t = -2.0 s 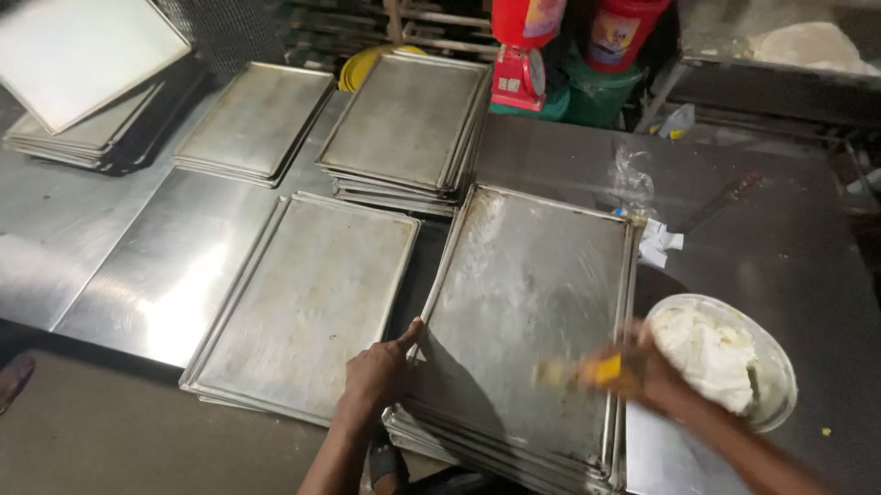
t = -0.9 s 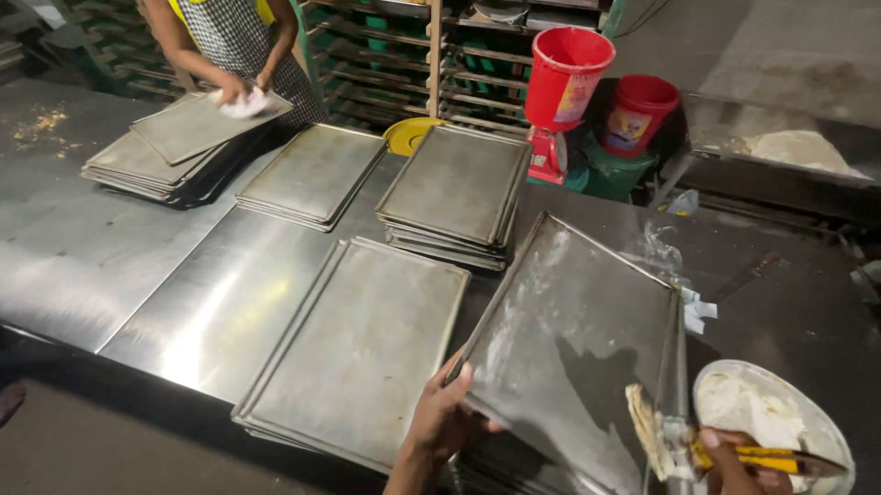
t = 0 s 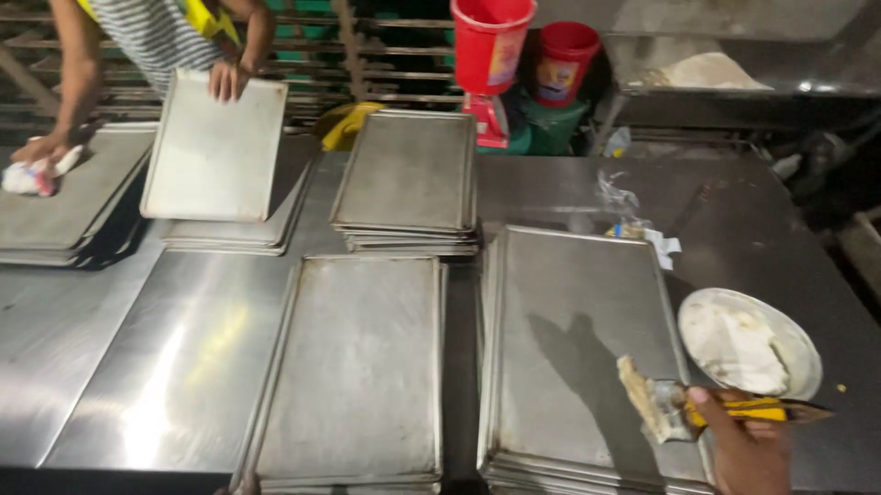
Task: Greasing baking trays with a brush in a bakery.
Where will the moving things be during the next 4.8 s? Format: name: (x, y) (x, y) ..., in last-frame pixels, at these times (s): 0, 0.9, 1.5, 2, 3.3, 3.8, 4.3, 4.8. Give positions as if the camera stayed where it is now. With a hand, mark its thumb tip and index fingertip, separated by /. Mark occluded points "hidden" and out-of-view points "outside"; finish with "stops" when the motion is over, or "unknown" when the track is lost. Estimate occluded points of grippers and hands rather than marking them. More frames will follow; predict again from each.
yellow-handled brush: (709, 408) (762, 325) (552, 396) (553, 281) (639, 279) (641, 369) (658, 358) (628, 380)
metal baking tray: (589, 346) (589, 346) (589, 346) (589, 346) (589, 346) (589, 346) (570, 345) (400, 378)
left hand: (270, 456)/(273, 441) (501, 421)/(479, 373) (507, 410)/(485, 363) (495, 411)/(485, 357) (500, 415)/(492, 361) (499, 419)/(463, 366) (474, 415)/(469, 414) (287, 449)/(278, 417)
right hand: (699, 394)/(707, 384) (748, 328)/(767, 339) (546, 404)/(540, 395) (558, 291)/(555, 284) (635, 291)/(636, 278) (632, 375)/(627, 367) (659, 348)/(657, 349) (612, 376)/(614, 371)

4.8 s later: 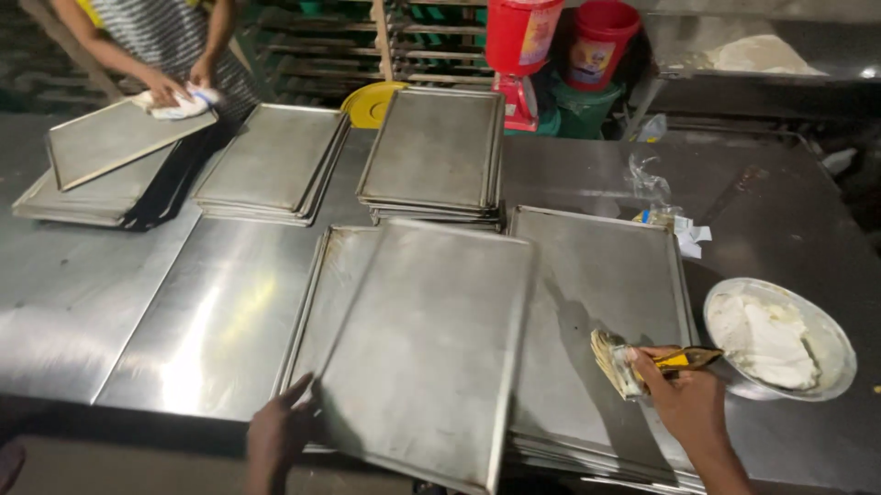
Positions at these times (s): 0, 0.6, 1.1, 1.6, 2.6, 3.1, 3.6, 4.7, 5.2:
yellow-handled brush: (654, 363) (845, 376) (799, 307) (664, 290) (569, 363) (615, 228) (671, 435) (664, 366) (662, 381)
metal baking tray: (424, 346) (388, 328) (388, 328) (388, 328) (388, 328) (388, 328) (388, 328) (388, 328) hidden
metal baking tray: (595, 323) (595, 323) (595, 323) (595, 323) (595, 323) (595, 323) (595, 323) (509, 332) (386, 338)
left hand: (315, 405)/(308, 375) (331, 370)/(331, 384) (486, 391)/(482, 364) (495, 389)/(481, 352) (501, 390)/(498, 350) (507, 393)/(502, 353) (503, 388)/(498, 358) (398, 371)/(398, 339) (282, 399)/(288, 366)
right hand: (637, 358)/(640, 354) (829, 362)/(833, 370) (781, 299)/(799, 324) (661, 288)/(658, 290) (572, 367)/(579, 356) (604, 235)/(611, 232) (677, 445)/(660, 422) (643, 368)/(656, 366) (647, 375)/(659, 377)

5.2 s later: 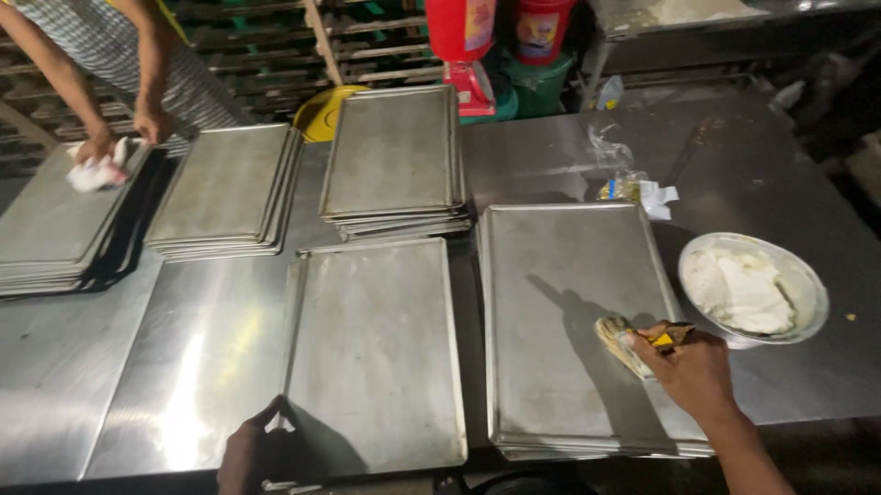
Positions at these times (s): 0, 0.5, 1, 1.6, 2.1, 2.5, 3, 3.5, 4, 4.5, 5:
yellow-handled brush: (647, 342) (676, 349) (762, 254) (601, 275) (524, 294) (545, 298) (591, 203) (649, 319) (595, 324) (657, 332) (644, 340)
metal baking tray: (372, 351) (351, 351) (351, 351) (351, 351) (351, 351) (351, 351) (351, 351) (351, 351) (351, 351) (351, 351) hidden
metal baking tray: (585, 319) (585, 319) (585, 319) (585, 319) (585, 319) (585, 319) (585, 319) (585, 319) (585, 319) (524, 321) (359, 359)
left hand: (277, 436)/(277, 400) (493, 379)/(464, 363) (508, 374)/(494, 366) (495, 368)/(496, 352) (492, 369)/(477, 334) (490, 365)/(479, 327) (493, 370)/(485, 332) (491, 367)/(483, 328) (483, 361)/(477, 328) (414, 352)/(408, 333) (272, 420)/(271, 386)
right hand: (632, 340)/(644, 338) (679, 340)/(677, 346) (745, 247)/(765, 266) (596, 284)/(611, 293) (525, 300)/(540, 279) (542, 254)/(550, 251) (577, 217)/(586, 215) (652, 326)/(643, 316) (601, 335)/(594, 330) (617, 338)/(618, 330) (633, 349)/(636, 338)

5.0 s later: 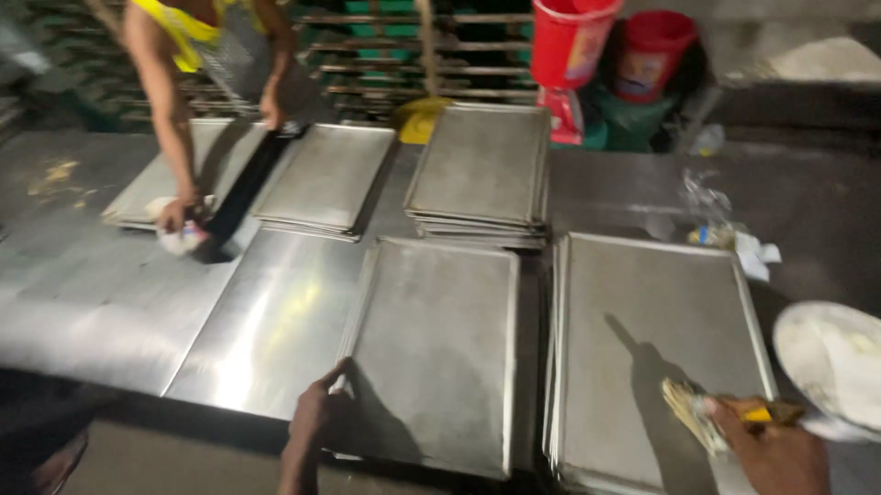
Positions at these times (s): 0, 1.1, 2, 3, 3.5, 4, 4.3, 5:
yellow-handled brush: (730, 412) (863, 354) (611, 293) (698, 430) (711, 256) (696, 396) (721, 403) (721, 427)
metal baking tray: (663, 364) (663, 364) (663, 364) (663, 364) (663, 364) (663, 364) (596, 366) (424, 346)
left hand: (341, 389)/(346, 358) (554, 409)/(547, 373) (546, 396)/(542, 395) (546, 387)/(546, 349) (545, 382)/(547, 353) (547, 363)/(544, 381) (496, 366)/(494, 356) (334, 376)/(339, 345)
right hand: (715, 420)/(719, 409) (838, 351)/(868, 375) (613, 299)/(611, 288) (692, 337)/(708, 312) (700, 265)/(718, 268) (691, 404)/(686, 395) (699, 413)/(701, 404) (703, 421)/(717, 418)

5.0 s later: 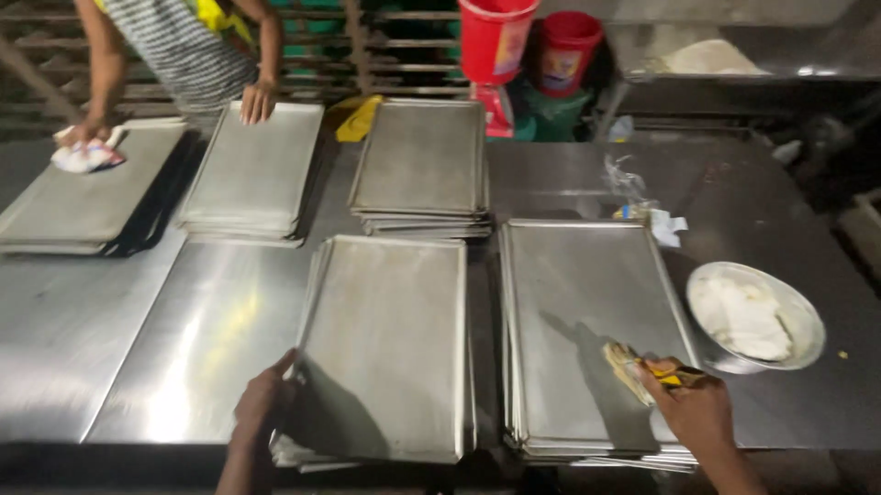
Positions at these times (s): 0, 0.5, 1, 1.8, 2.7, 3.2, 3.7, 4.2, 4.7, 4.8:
yellow-handled brush: (658, 377) (796, 323) (763, 297) (567, 362) (599, 262) (680, 445) (579, 245) (620, 307) (659, 334) (683, 334)
metal baking tray: (599, 327) (599, 327) (599, 327) (599, 327) (599, 327) (599, 327) (599, 327) (528, 337) (384, 353) (386, 352)
left hand: (290, 386)/(293, 353) (458, 374)/(448, 347) (524, 376)/(514, 346) (510, 371)/(502, 341) (525, 373)/(512, 342) (521, 377)/(505, 339) (517, 378)/(500, 338) (433, 367)/(415, 327) (297, 397)/(292, 362) (305, 403)/(287, 362)
right hand: (643, 374)/(654, 369) (788, 310)/(787, 324) (751, 297)/(774, 312) (564, 371)/(561, 362) (593, 268)/(598, 266) (680, 452)/(672, 440) (575, 246)/(583, 252) (611, 312)/(619, 309) (651, 334)/(655, 336) (681, 330)/(686, 341)

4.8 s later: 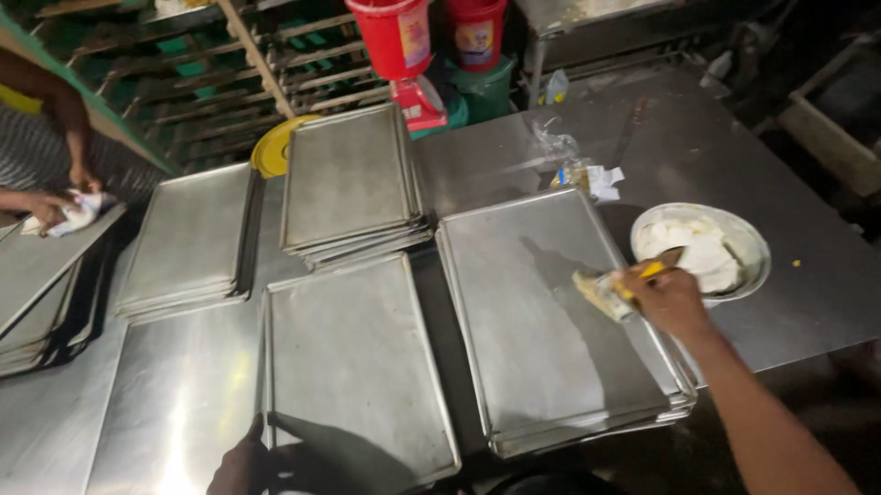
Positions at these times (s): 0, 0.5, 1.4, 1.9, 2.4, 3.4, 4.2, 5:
yellow-handled brush: (629, 279) (708, 217) (522, 372) (491, 263) (530, 190) (526, 201) (562, 290) (726, 206)
metal baking tray: (544, 309) (544, 309) (544, 309) (544, 309) (544, 309) (544, 309) (344, 378) (348, 358)
left hand: (287, 447)/(261, 412) (463, 366)/(454, 343) (467, 359)/(454, 325) (469, 357)/(454, 324) (471, 357)/(455, 327) (465, 358)/(448, 325) (261, 440)/(258, 410) (457, 366)/(451, 334)
right hand: (624, 277)/(635, 284) (695, 214)/(721, 232) (516, 377)/(519, 358) (491, 275)/(503, 268) (523, 202)/(530, 200) (515, 204)/(530, 212) (551, 294)/(564, 287) (710, 200)/(735, 216)

